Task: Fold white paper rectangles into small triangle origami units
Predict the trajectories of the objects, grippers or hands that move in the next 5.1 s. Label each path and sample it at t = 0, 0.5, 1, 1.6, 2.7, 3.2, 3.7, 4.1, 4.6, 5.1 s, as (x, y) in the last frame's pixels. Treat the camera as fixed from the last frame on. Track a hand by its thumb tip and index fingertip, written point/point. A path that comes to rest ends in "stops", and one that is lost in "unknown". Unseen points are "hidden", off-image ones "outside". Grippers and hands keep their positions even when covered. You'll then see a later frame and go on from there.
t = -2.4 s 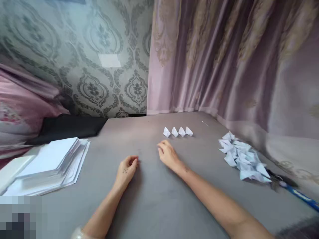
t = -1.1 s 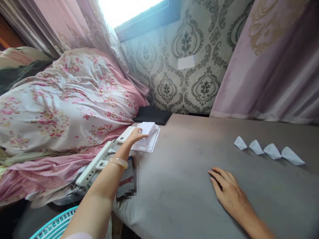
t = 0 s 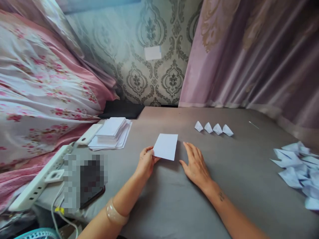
white paper sheet: (165, 147) (174, 153) (175, 150) (175, 149) (175, 148) (175, 148) (175, 149) (175, 150) (177, 151) (179, 148)
left hand: (156, 151)/(154, 146) (159, 162)/(162, 156) (167, 154)/(165, 158) (166, 153)/(164, 157) (166, 152)/(163, 157) (166, 151)/(163, 153) (167, 153)/(169, 153) (164, 155)/(169, 153) (175, 160)/(176, 157) (169, 153)/(173, 154)
right hand: (183, 158)/(183, 142) (188, 165)/(177, 159) (183, 155)/(184, 160) (184, 155)/(187, 160) (185, 154)/(187, 160) (185, 154)/(186, 154) (175, 164)/(171, 154) (178, 165)/(176, 158) (187, 164)/(183, 165) (194, 153)/(190, 147)

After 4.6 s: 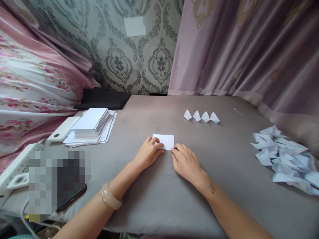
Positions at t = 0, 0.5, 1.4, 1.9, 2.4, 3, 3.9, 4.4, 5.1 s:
left hand: (163, 150)/(164, 147) (157, 144)/(161, 144) (156, 144)/(162, 140) (159, 149)/(161, 148) (159, 142)/(159, 147) (159, 142)/(157, 147) (160, 145)/(161, 141) (159, 146)/(158, 141) (155, 149)/(159, 146)
right hand: (175, 154)/(171, 155) (182, 142)/(178, 136) (173, 144)/(169, 145) (174, 151)/(170, 148) (173, 142)/(174, 147) (172, 142)/(175, 147) (173, 151)/(161, 145) (180, 151)/(172, 150) (168, 146)/(164, 146)

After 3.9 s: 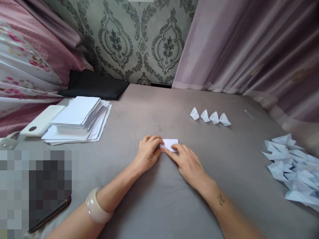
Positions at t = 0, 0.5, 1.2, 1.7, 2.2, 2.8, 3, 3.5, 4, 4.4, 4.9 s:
white paper sheet: (169, 145) (169, 146) (164, 142) (163, 140) (164, 140) (163, 139) (163, 139) (163, 139) (165, 138) (165, 140) (163, 142)
left hand: (162, 148)/(164, 144) (161, 150)/(160, 143) (157, 154)/(161, 150) (159, 152)/(162, 151) (158, 147)/(160, 149) (159, 147)/(159, 149) (159, 147)/(158, 149) (157, 147)/(163, 144) (159, 147)/(164, 145) (155, 144)/(158, 137) (156, 148)/(154, 151)
right hand: (177, 157)/(164, 149) (186, 158)/(176, 155) (172, 152)/(168, 150) (174, 149)/(170, 147) (173, 145)/(172, 148) (173, 144)/(172, 149) (173, 144)/(173, 149) (173, 144)/(174, 148) (163, 157)/(161, 147) (165, 157)/(164, 148) (171, 145)/(168, 142)

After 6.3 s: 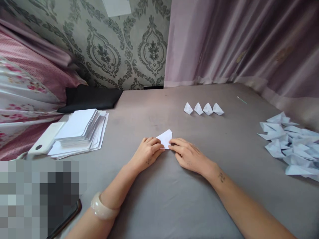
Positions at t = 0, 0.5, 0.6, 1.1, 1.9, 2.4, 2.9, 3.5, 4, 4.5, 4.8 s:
left hand: (164, 149)/(164, 149) (164, 144)/(163, 146) (164, 144)/(163, 144) (164, 144)/(163, 144) (164, 141)/(163, 143) (162, 142)/(160, 139) (160, 140)/(160, 139) (163, 156)/(161, 146) (159, 143)/(164, 145) (166, 146)/(166, 148) (167, 148)/(167, 149)
right hand: (178, 151)/(167, 149) (181, 150)/(169, 150) (181, 150)/(169, 151) (182, 150)/(167, 150) (183, 152)/(167, 150) (176, 149)/(166, 151) (177, 149)/(168, 152) (176, 152)/(165, 149) (168, 155)/(163, 151) (176, 145)/(166, 145) (172, 140)/(168, 138)

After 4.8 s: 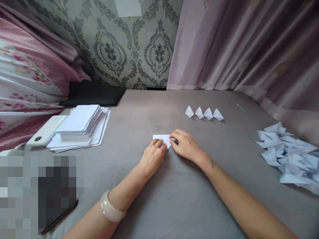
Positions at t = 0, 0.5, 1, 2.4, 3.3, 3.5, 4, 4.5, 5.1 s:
left hand: (167, 149)/(166, 150) (166, 151)/(168, 146) (164, 144)/(163, 147) (163, 145)/(162, 138) (160, 141)/(160, 137) (159, 140)/(159, 139) (159, 142)/(161, 144) (149, 150)/(160, 146) (156, 140)/(157, 140)
right hand: (172, 141)/(168, 139) (171, 139)/(168, 135) (172, 138)/(170, 140) (172, 140)/(167, 137) (165, 140)/(164, 138) (165, 141)/(165, 140) (173, 142)/(166, 143) (180, 146)/(170, 146) (170, 145)/(169, 144)

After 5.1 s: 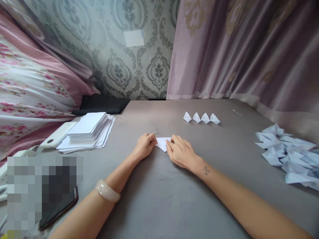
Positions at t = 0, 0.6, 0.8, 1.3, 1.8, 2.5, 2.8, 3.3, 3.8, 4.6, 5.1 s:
left hand: (155, 142)/(156, 142) (157, 140)/(155, 140) (158, 139)/(158, 136) (157, 143)/(156, 145) (158, 144)/(155, 146) (157, 143)/(150, 149) (157, 143)/(149, 149) (156, 144)/(153, 147) (159, 147)/(168, 146) (154, 155)/(158, 155) (163, 146)/(162, 143)
right hand: (168, 145)/(167, 145) (173, 142)/(172, 131) (174, 141)/(171, 137) (175, 142)/(173, 145) (174, 142)/(175, 146) (174, 142)/(178, 148) (174, 142)/(178, 148) (173, 142)/(180, 148) (179, 139)/(177, 138) (166, 152)/(165, 145) (183, 145)/(178, 144)

